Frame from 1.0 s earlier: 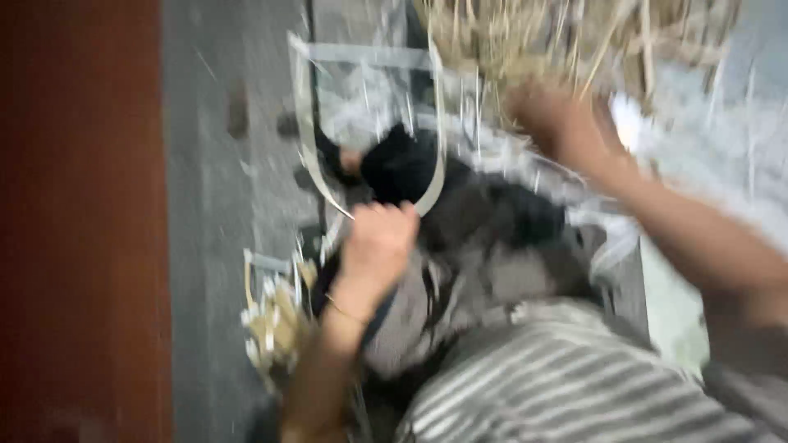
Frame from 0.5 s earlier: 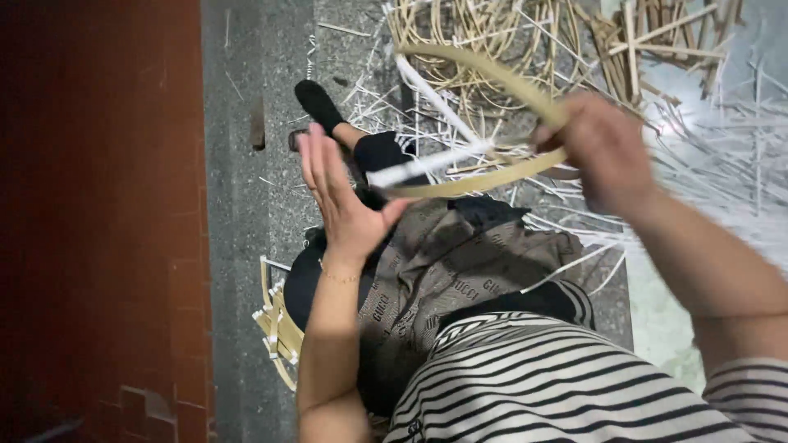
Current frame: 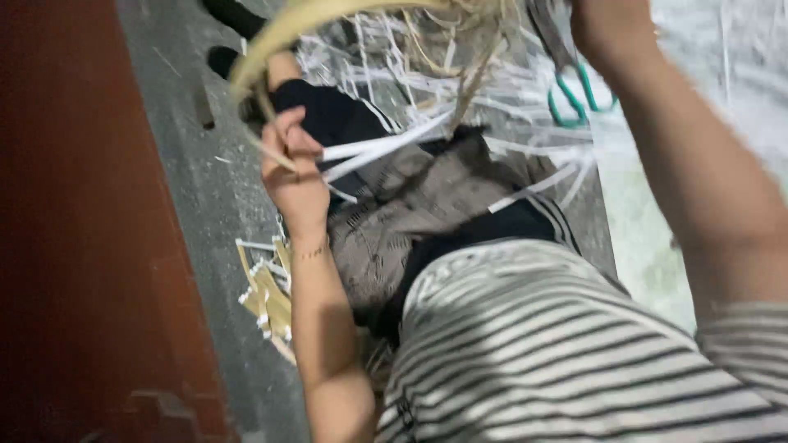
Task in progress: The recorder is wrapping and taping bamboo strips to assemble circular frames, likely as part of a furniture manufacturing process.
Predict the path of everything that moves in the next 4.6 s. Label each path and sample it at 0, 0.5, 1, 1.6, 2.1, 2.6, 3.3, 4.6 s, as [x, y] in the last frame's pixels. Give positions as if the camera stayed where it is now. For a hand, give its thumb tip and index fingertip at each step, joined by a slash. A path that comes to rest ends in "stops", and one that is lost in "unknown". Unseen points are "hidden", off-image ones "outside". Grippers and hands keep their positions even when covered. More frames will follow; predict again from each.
pair of U-shaped bamboo frames with white crossbars: [357, 80] [357, 231] [406, 295] [229, 152] [282, 116] [311, 129] [307, 130] [326, 141]
green-handled scissors: [564, 68] [592, 66] [502, 165] [539, 80] [381, 178] [545, 100] hidden [396, 102]
left hand: [309, 136]/[316, 120] [277, 183]/[283, 170] [309, 250]/[300, 261] [250, 200]/[256, 190] [300, 158]/[312, 159] [309, 181]/[320, 183] [287, 211]/[320, 179] [299, 198]/[310, 178]

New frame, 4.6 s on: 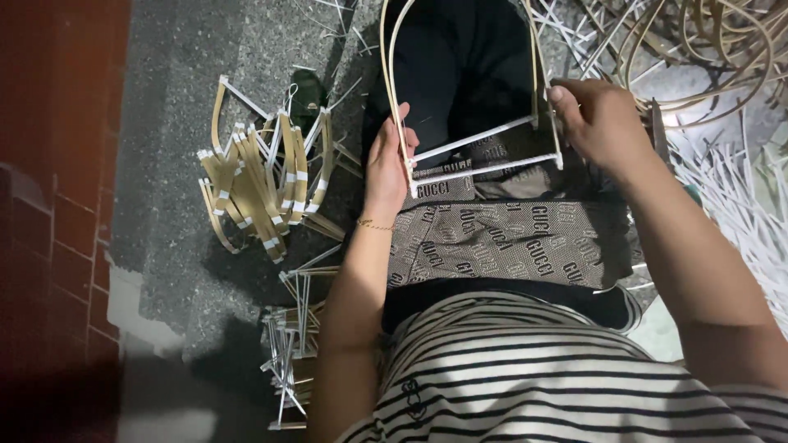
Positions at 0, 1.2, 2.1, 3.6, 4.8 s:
pair of U-shaped bamboo frames with white crossbars: [468, 86] [471, 73] [470, 71] [464, 80] [459, 63]
left hand: [387, 125]/[406, 107] [404, 131]/[410, 108] [410, 132]/[410, 105] [405, 131]/[404, 105] [385, 130]/[379, 92]
right hand: [554, 89]/[555, 85] [547, 80]/[544, 76] [544, 79]/[542, 47] [532, 85]/[539, 78] [543, 86]/[539, 76]

